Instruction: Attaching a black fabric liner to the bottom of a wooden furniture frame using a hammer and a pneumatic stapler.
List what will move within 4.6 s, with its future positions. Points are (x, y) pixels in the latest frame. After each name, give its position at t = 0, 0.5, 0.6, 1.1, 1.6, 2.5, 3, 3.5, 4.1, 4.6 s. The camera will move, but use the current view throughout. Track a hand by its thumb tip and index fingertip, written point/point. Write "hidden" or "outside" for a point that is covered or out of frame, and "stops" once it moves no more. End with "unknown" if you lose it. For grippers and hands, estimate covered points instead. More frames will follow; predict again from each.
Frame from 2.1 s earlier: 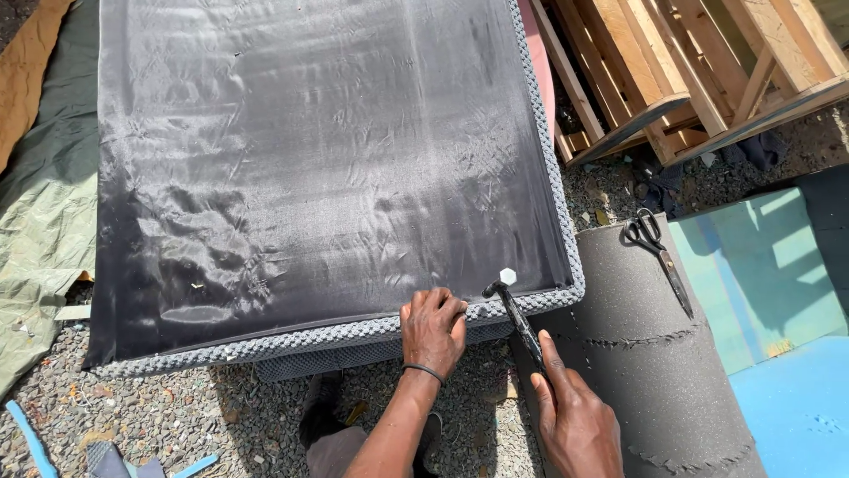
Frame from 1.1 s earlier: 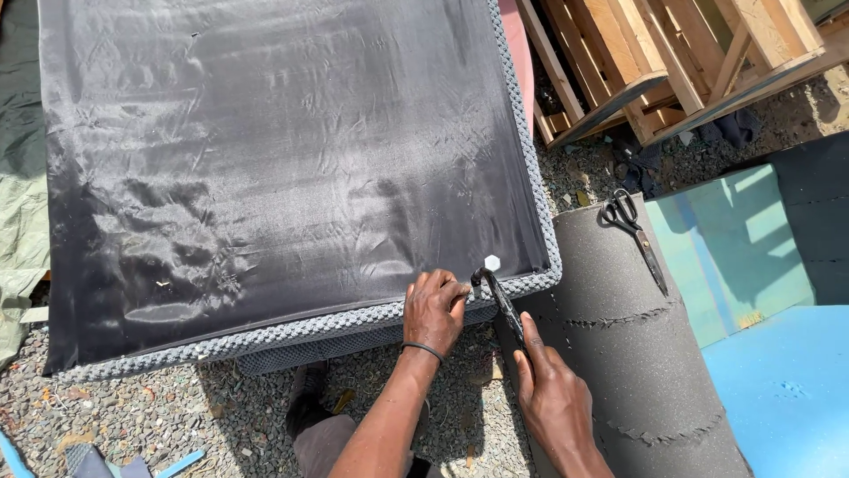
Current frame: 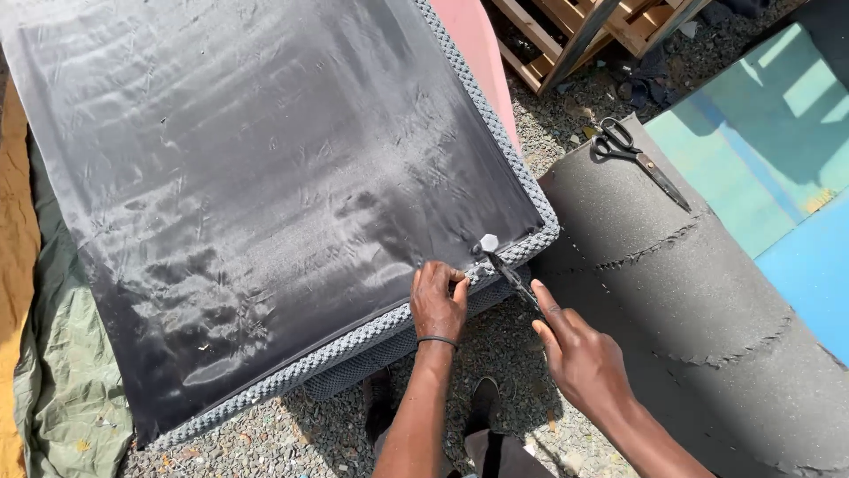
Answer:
black metal hammer with a bolt head: (515, 283) (515, 294) (515, 298) (515, 311) (452, 299) (467, 299) (466, 323) (466, 347) (422, 323) (396, 330)
left hand: (465, 281)/(458, 282) (464, 284)/(456, 278) (437, 292)/(433, 283) (417, 300)/(412, 300) (411, 305)/(408, 305) (415, 306)/(404, 305) (386, 317)/(382, 310) (362, 330)/(367, 317) (376, 326)/(370, 320) (365, 327)/(363, 326)

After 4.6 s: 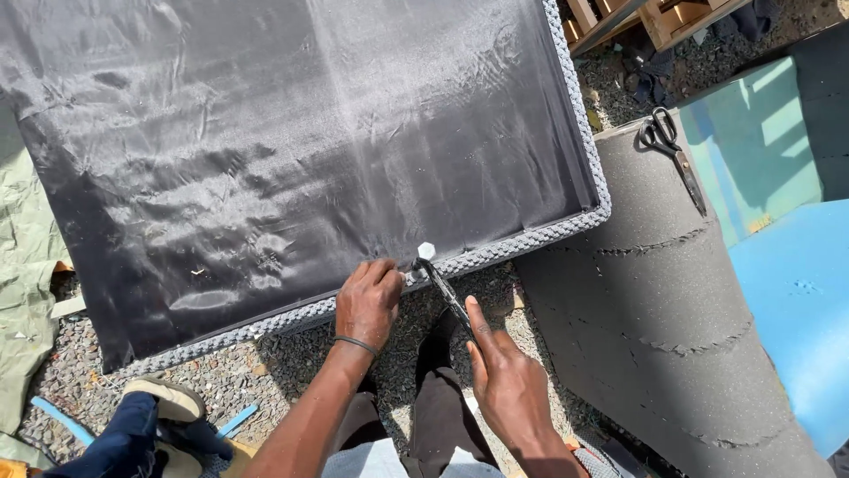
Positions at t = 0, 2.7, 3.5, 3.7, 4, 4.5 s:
black metal hammer with a bolt head: (448, 295) (425, 318) (375, 301) (373, 304) (362, 300) (371, 307)
left hand: (397, 283)/(398, 282) (318, 294)/(331, 283) (319, 309)/(331, 298) (326, 311)/(330, 301) (328, 312)/(330, 302) (334, 310)/(332, 298)
right hand: (474, 347)/(475, 301) (442, 395)/(418, 344) (409, 347)/(400, 298) (409, 349)/(398, 301) (405, 339)/(388, 295) (402, 362)/(396, 310)

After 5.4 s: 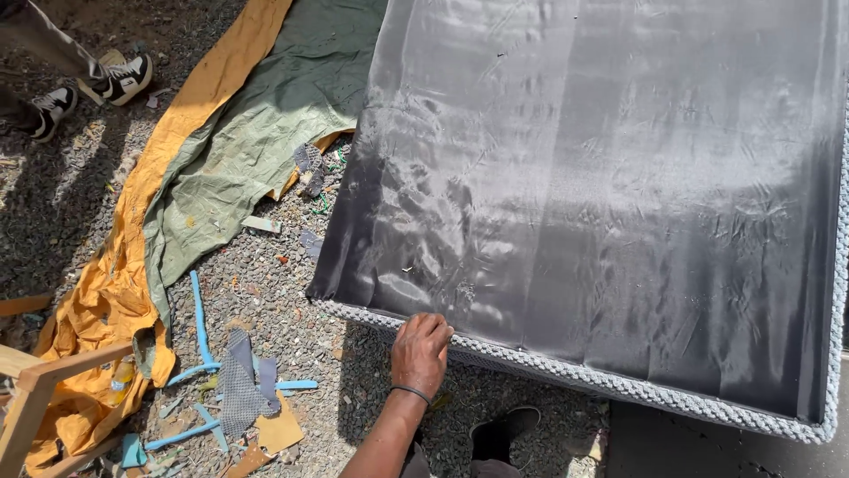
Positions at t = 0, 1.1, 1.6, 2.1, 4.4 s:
black metal hammer with a bolt head: hidden (511, 355) hidden hidden (438, 329)
left hand: (445, 339)/(447, 334) (443, 338)/(446, 330) (419, 334)/(421, 322) (400, 333)/(403, 322) (386, 314)/(367, 311)

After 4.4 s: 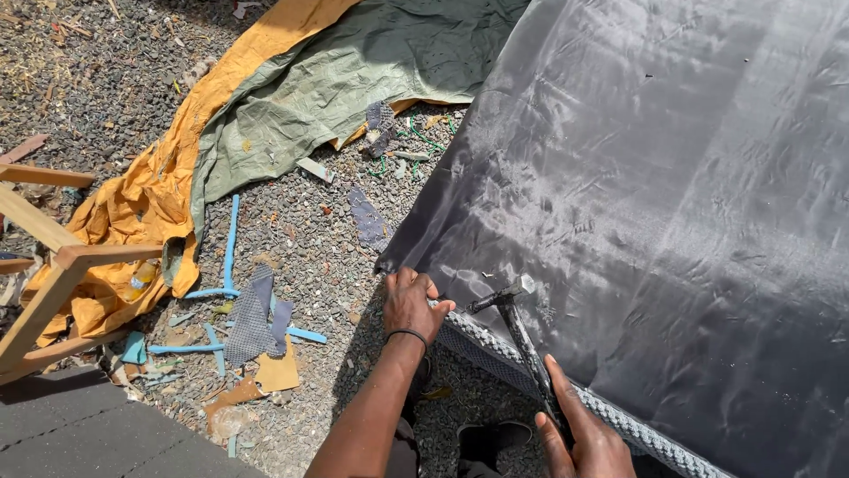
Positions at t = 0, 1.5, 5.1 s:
black metal hammer with a bolt head: (528, 349) (494, 338) hidden
left hand: (452, 307)/(434, 299) (446, 300)/(431, 300) outside
right hand: (533, 409)/(542, 346) (513, 396)/(514, 346) unknown

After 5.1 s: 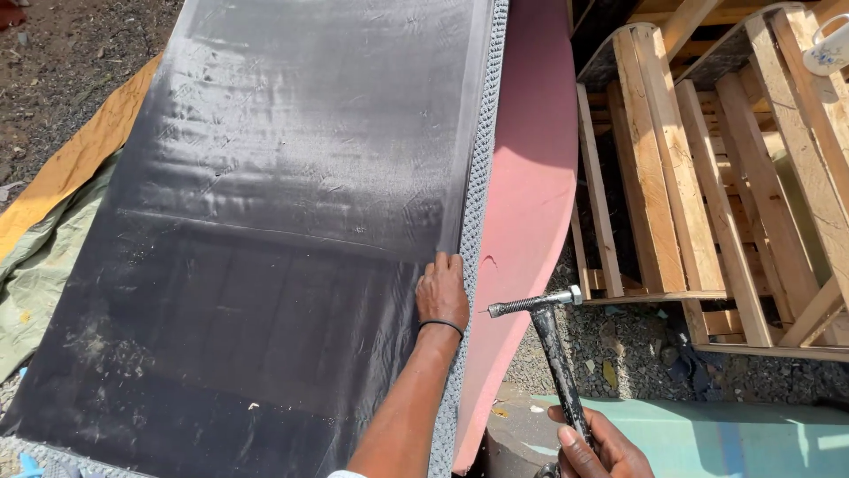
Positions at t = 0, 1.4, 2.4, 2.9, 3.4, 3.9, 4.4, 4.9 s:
black metal hammer with a bolt head: hidden (489, 269) hidden hidden (571, 427) (491, 314) (507, 297) (512, 336)
left hand: (455, 277)/(456, 266) (459, 296)/(458, 263) (450, 351)/(445, 331) (446, 344)/(444, 334) (449, 350)/(452, 318) (448, 350)/(456, 328) (450, 351)/(452, 312) (443, 345)/(446, 306)

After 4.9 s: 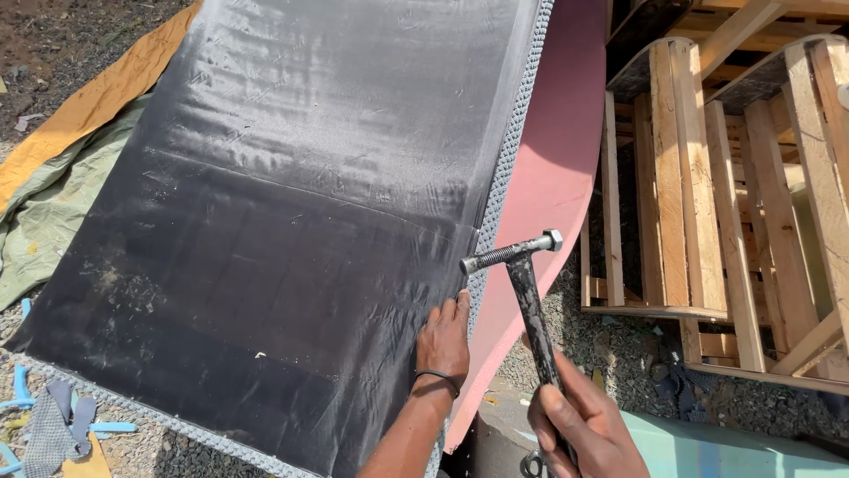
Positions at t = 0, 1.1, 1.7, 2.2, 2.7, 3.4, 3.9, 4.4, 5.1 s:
black metal hammer with a bolt head: (535, 319) (513, 276) (536, 301) hidden hidden (501, 336) (513, 355) (523, 370) (481, 392)
left hand: (454, 329)/(463, 292) (458, 336)/(469, 299) (464, 337)/(471, 297) (464, 354)/(458, 329) (451, 362)/(456, 348) (450, 371)/(457, 336) (458, 400)/(451, 357) (451, 412)/(450, 372) (452, 412)/(449, 385)
right hand: (547, 393)/(536, 345) (530, 335)/(536, 289) (532, 345)/(549, 302) unknown

